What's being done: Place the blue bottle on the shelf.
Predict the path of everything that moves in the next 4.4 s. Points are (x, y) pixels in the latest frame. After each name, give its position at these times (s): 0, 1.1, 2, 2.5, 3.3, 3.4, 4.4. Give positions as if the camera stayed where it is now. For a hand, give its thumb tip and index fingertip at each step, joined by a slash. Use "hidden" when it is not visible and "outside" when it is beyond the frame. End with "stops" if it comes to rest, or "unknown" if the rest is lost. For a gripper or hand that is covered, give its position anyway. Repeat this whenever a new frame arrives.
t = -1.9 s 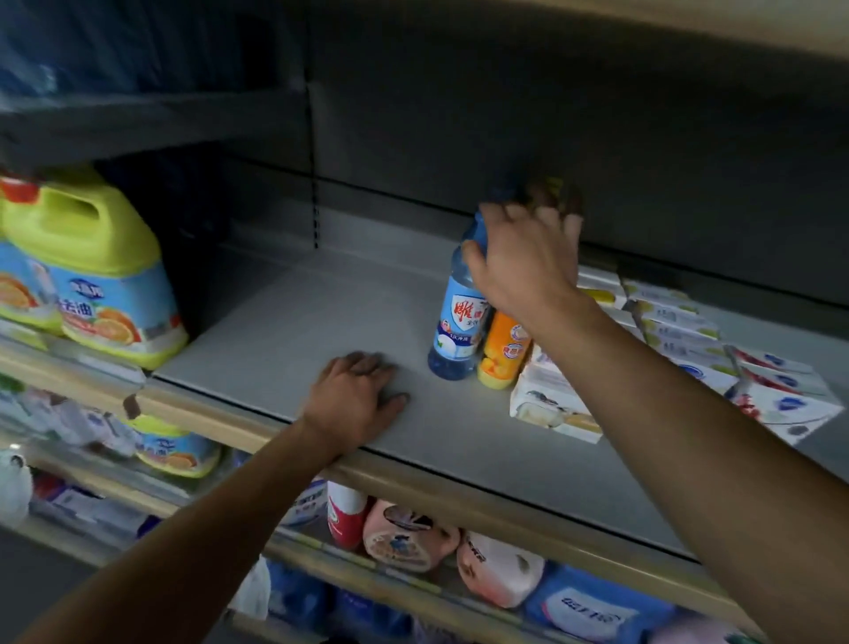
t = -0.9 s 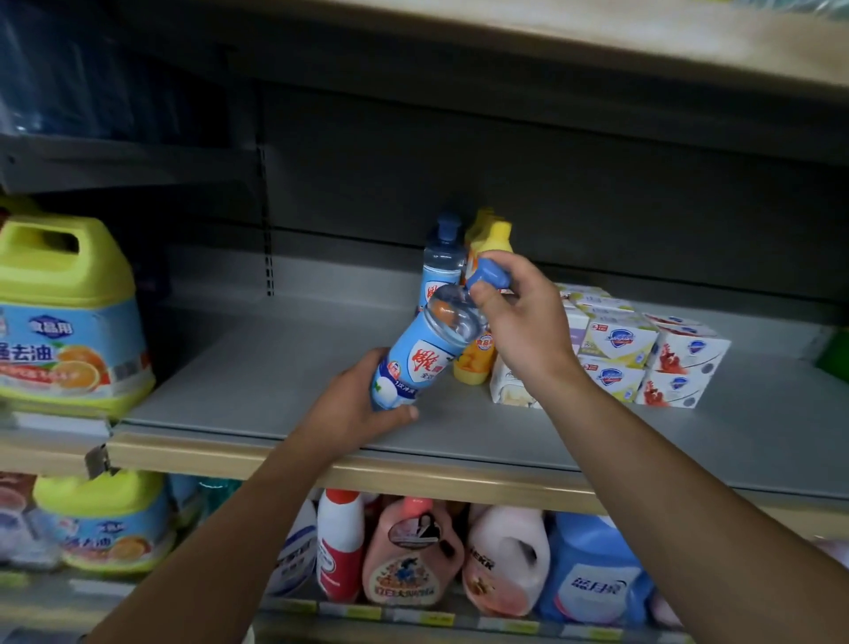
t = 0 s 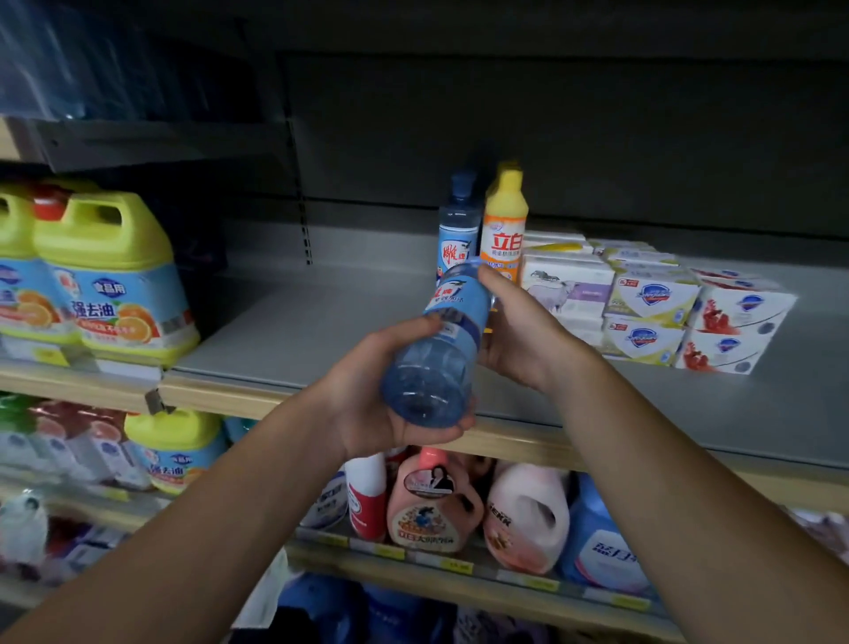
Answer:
blue dish soap bottle: (444, 343) (366, 323) (360, 277) (348, 262) (380, 230) (383, 228) (386, 218)
left hand: (452, 329)/(475, 372) (308, 354)/(427, 386) (358, 337)/(361, 301) (358, 313)/(342, 279) (385, 260)/(373, 245) (387, 258)/(374, 244) (417, 237)/(410, 232)
right hand: (467, 268)/(453, 282) (417, 237)/(386, 247) (342, 249)/(361, 215) (382, 307)/(394, 289) (385, 342)/(396, 321) stops

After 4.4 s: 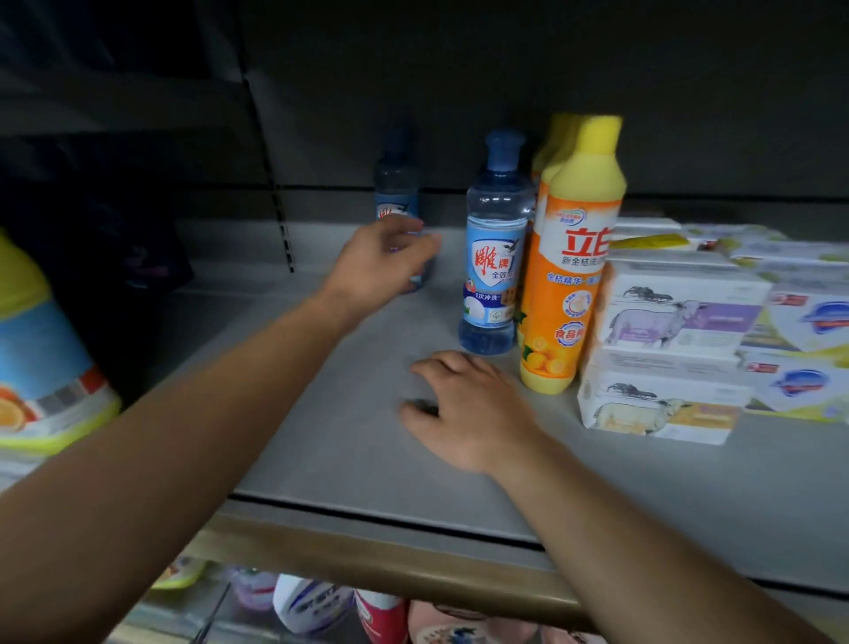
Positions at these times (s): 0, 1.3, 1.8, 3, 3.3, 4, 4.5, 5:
blue dish soap bottle: (495, 250) (383, 280) (351, 305) (372, 296) (359, 282) (372, 269) (383, 237) (382, 230)
left hand: (435, 235)/(425, 228) (353, 265)/(364, 270) (326, 254)/(332, 278) (342, 264)/(320, 255) (339, 264)/(323, 245) (384, 304)/(354, 250) (384, 259)/(366, 229) (382, 251)/(361, 238)
right hand: (401, 399)/(413, 362) (419, 317)/(403, 288) (385, 328)/(391, 311) (409, 339)/(400, 326) (391, 360)/(387, 318) (402, 389)/(429, 341) (405, 381)/(420, 347) (406, 381)/(418, 347)

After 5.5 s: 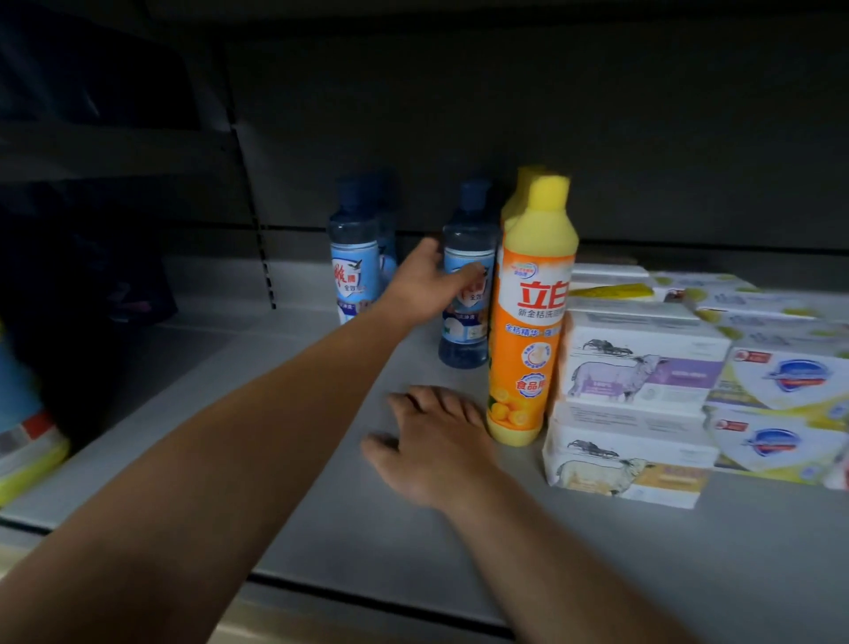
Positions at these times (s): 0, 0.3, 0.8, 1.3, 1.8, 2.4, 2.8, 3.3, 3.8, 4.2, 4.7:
blue dish soap bottle: (467, 276) (448, 281) (341, 322) (323, 337) (314, 332) (323, 343) (324, 341) (371, 331) (350, 310) (334, 292) (334, 286)
left hand: (479, 264)/(458, 249) (457, 277)/(439, 250) (330, 302)/(334, 302) (294, 310)/(324, 296) (302, 299)/(267, 285) (292, 292)/(291, 290) (340, 318)/(278, 256) (302, 364)/(301, 319) (288, 425)/(281, 409) stops
right hand: (371, 431)/(389, 391) (372, 432)/(388, 395) (351, 419)/(392, 346) (347, 394)/(323, 394) (323, 410)/(353, 356) (369, 367)/(321, 390) (319, 416)/(352, 370) (347, 400)/(383, 344) (342, 344)/(373, 286) (328, 323)/(361, 277) (333, 316)/(358, 276)

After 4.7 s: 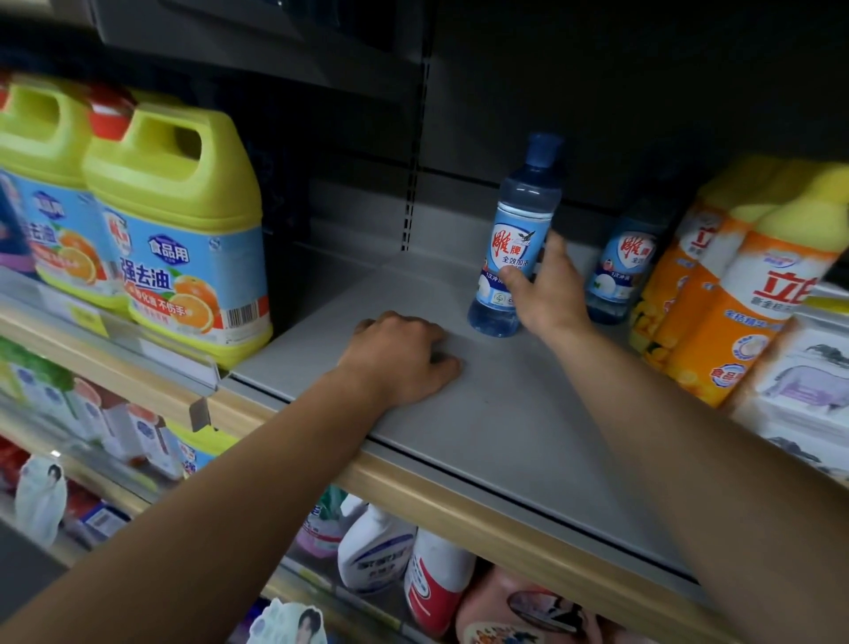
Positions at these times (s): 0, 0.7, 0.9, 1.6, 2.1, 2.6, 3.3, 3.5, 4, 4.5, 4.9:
blue dish soap bottle: (517, 239) (548, 241) stops
blue dish soap bottle: (629, 252) (629, 252) (629, 252) (629, 252) (636, 249) (641, 291) (611, 315) (630, 318) (611, 364) (627, 285) (634, 278)
left hand: (454, 357)/(438, 341) (499, 373)/(493, 339) (547, 372)/(542, 339) (656, 224)/(626, 221) (642, 243)/(618, 242) (661, 280)/(639, 256) (609, 425)/(597, 364) (625, 426)/(608, 369) (618, 376)/(621, 389) (601, 356)/(592, 333) (619, 351)/(629, 354)
right hand: (501, 268)/(530, 235) (689, 428)/(706, 386) (793, 316)/(839, 276) (765, 235)/(811, 207) (762, 235)/(818, 197) (763, 234)/(818, 199) (724, 236)/(758, 179) (623, 264)/(651, 217) (605, 271)/(609, 301) (643, 213)/(672, 203) (703, 189)/(652, 186)

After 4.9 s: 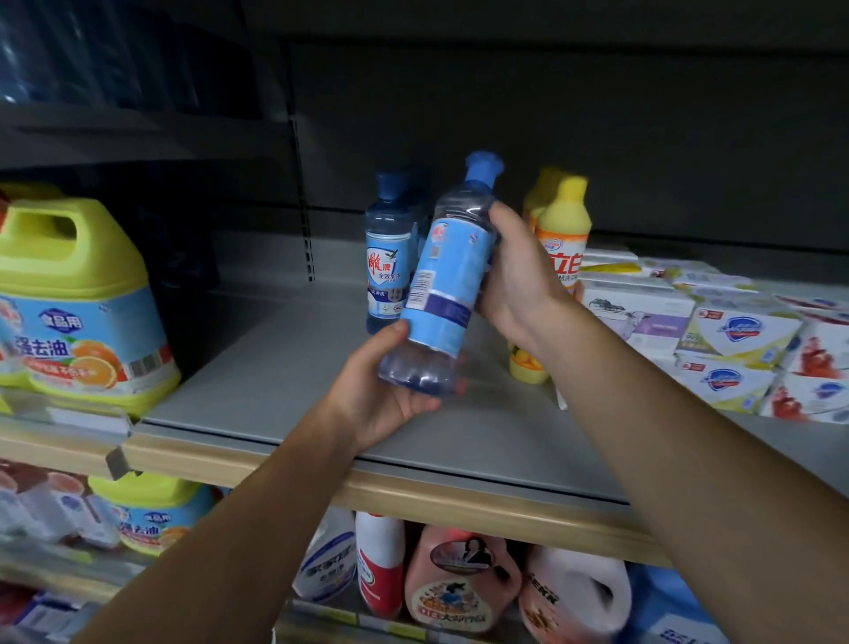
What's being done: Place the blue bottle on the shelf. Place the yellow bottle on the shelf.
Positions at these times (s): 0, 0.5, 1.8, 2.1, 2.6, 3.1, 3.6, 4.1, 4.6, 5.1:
blue dish soap bottle: (448, 276) (456, 274) (366, 311) (360, 299) (368, 275) stops
yellow dish soap bottle with orange label: (554, 272) (554, 272) (554, 272) (554, 272) (554, 272) (554, 272) (554, 272) (554, 272) (532, 284) (459, 328)
left hand: (425, 331)/(457, 333) (455, 351)/(450, 327) (393, 381)/(367, 341) (387, 366)/(351, 317) (387, 327)/(357, 300) (388, 323)/(361, 297) (380, 328)/(332, 295) (451, 403)/(432, 390) (453, 401)/(427, 396) (462, 405)/(452, 375)
right hand: (483, 205)/(461, 205) (457, 216)/(479, 191) (368, 286)/(380, 224) (420, 380)/(430, 341) (425, 393)/(427, 363) (424, 395)/(427, 363) (423, 397)/(429, 368) (550, 256)/(583, 227) (507, 261)/(539, 226) (453, 243)/(474, 255)

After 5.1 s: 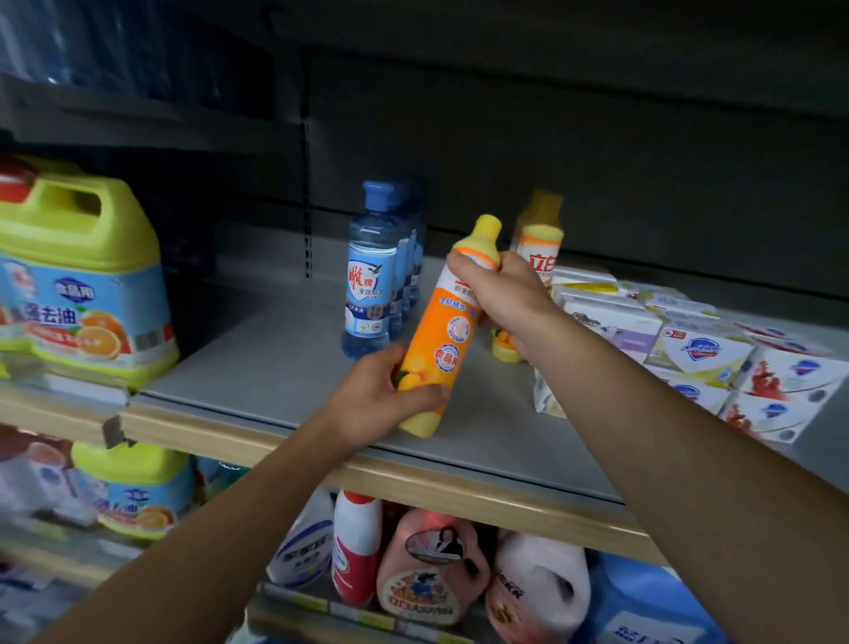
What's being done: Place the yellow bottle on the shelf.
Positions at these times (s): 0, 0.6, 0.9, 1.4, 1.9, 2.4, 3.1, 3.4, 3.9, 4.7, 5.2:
yellow dish soap bottle with orange label: (450, 328) (458, 368) (460, 343) (478, 332) (482, 309) (471, 306) (467, 298) (460, 276) (457, 252) (446, 241) (444, 241)
left hand: (447, 396)/(439, 370) (469, 372)/(476, 407) (468, 396)/(460, 388) (466, 373)/(527, 387) (503, 381)/(466, 350) (463, 375)/(461, 329) (481, 349)/(456, 313) (466, 318)/(450, 288) (465, 285)/(447, 262) (450, 287)/(432, 277) (449, 287)/(428, 277)
right hand: (450, 250)/(468, 263) (472, 313)/(449, 336) (475, 283)/(475, 281) (521, 241)/(464, 257) (488, 247)/(509, 232) (481, 280)/(498, 237) (565, 326)/(587, 291) (564, 333)/(584, 302) (569, 304)/(579, 290) (569, 299)/(573, 293) (569, 298)/(572, 293)

